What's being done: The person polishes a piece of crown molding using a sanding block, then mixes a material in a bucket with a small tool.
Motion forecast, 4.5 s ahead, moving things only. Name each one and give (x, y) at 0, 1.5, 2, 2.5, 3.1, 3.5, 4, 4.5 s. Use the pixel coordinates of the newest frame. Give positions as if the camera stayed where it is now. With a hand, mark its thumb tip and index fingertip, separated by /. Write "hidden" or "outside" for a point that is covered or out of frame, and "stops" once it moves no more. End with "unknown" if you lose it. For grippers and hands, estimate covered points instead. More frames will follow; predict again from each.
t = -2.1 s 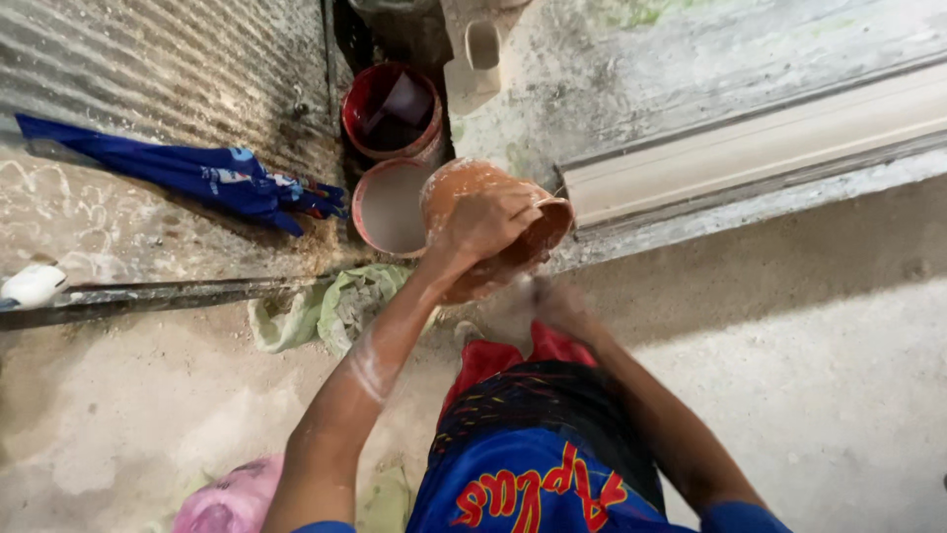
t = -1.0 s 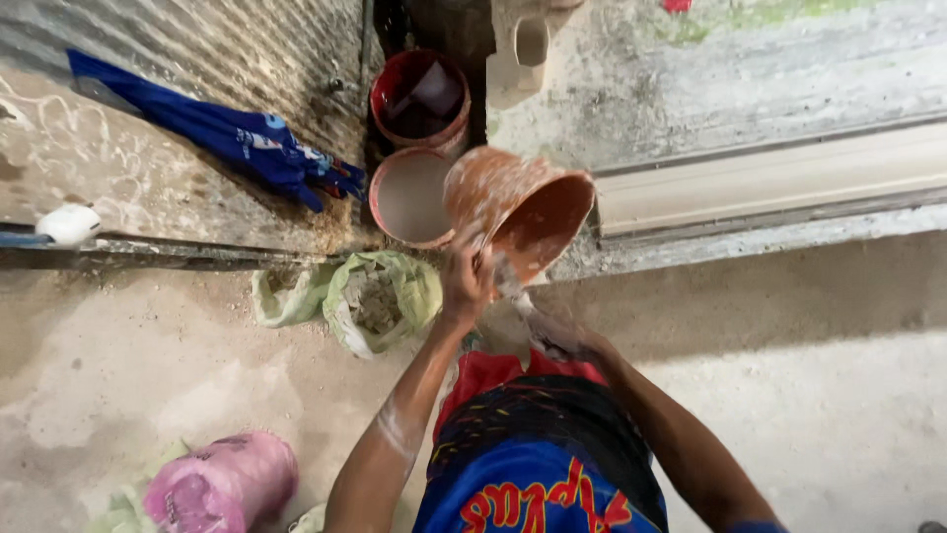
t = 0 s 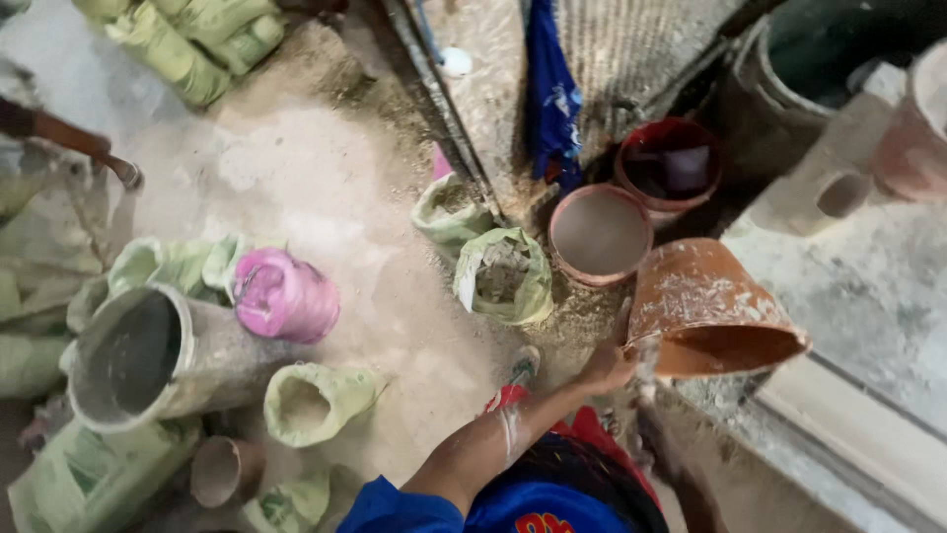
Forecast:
orange plaster-stained bucket: (713, 314) (723, 322) (730, 328) (751, 338) (743, 343) (730, 338) (738, 336) (743, 336)
small plaster-covered brush: (645, 379) (686, 365) (724, 364) (771, 364) (664, 349) (671, 372) (682, 373) (714, 391)
left hand: (642, 361)/(633, 309) (661, 352)/(649, 330) (666, 339)/(644, 303) (688, 346)/(690, 298) (695, 357)/(656, 310) (670, 342)/(649, 302) (679, 349)/(657, 301) (670, 342)/(682, 300)
right hand: (648, 409)/(647, 409) (690, 415)/(700, 393) (705, 392)/(712, 380) (747, 380)/(751, 373) (699, 367)/(707, 350) (654, 400)/(670, 384) (668, 409)/(677, 400) (703, 409)/(710, 394)

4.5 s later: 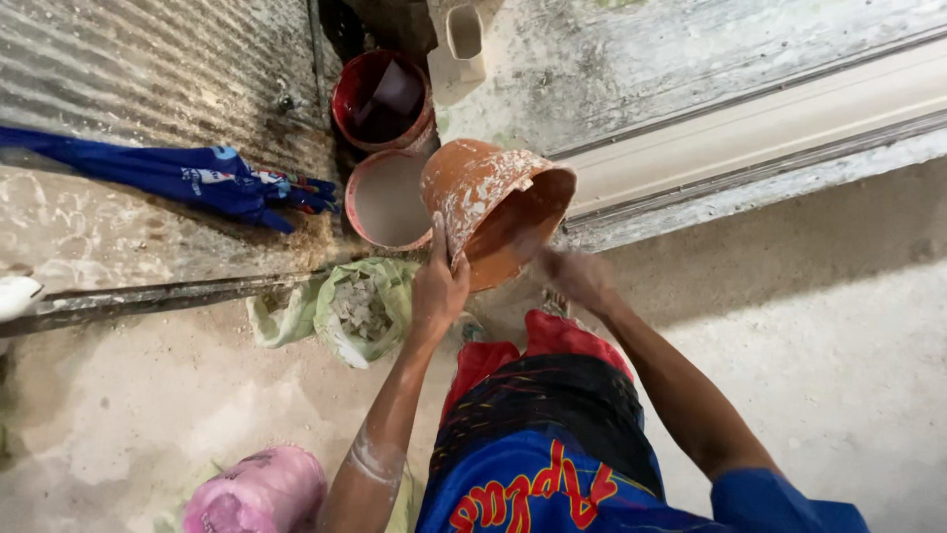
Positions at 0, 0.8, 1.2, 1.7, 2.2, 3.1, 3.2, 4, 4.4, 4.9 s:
orange plaster-stained bucket: (496, 209) (508, 220) (506, 243) (500, 236) (520, 226) (479, 232) (494, 222) (496, 226) (515, 216) (496, 224)
small plaster-covered brush: (533, 252) (557, 203) (606, 140) (522, 161) (425, 232) (507, 264) (523, 251) (483, 277) (495, 258) (515, 275)
left hand: (462, 268)/(438, 230) (443, 228)/(442, 227) (438, 252)/(439, 245) (439, 248)/(430, 227) (444, 242)/(443, 244) (420, 268)/(395, 249) (450, 274)/(438, 265) (475, 286)/(438, 273) (478, 278)/(444, 249) (461, 291)/(434, 267)
right hand: (539, 272)/(534, 255) (568, 257)/(574, 244) (601, 211)/(613, 188) (534, 215)/(548, 185) (479, 233)/(481, 212) (526, 292)/(512, 263) (530, 286)/(528, 282) (490, 296)/(488, 277) (483, 260)/(500, 232) (502, 293)/(507, 271)

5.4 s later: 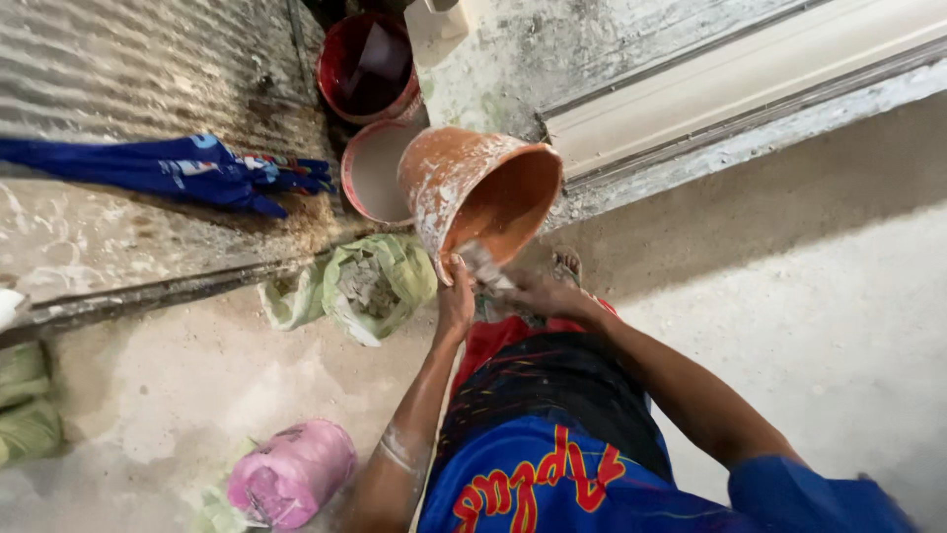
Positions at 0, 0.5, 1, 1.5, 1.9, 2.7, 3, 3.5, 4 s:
orange plaster-stained bucket: (478, 198) (481, 199) (481, 191) (473, 189) (422, 183) (474, 174) (488, 182) (482, 203) (483, 203)
small plaster-covered brush: (485, 266) (533, 219) (502, 270) (547, 204) (499, 199) (494, 193) (403, 173) (445, 121) (412, 167)
left hand: (455, 259)/(441, 255) (453, 260)/(436, 257) (451, 258)/(438, 252) (441, 252)/(441, 246) (441, 255)/(450, 246) (462, 251)/(458, 258) (439, 237)/(439, 262) (431, 249)/(438, 262) (432, 241)/(440, 249)
right hand: (491, 305)/(489, 281) (539, 265)/(546, 269) (530, 300)/(532, 274) (548, 266)/(555, 233) (528, 258)/(540, 253) (522, 243)/(527, 225) (450, 215)/(450, 189) (456, 170)/(462, 156) (457, 207)/(458, 168)

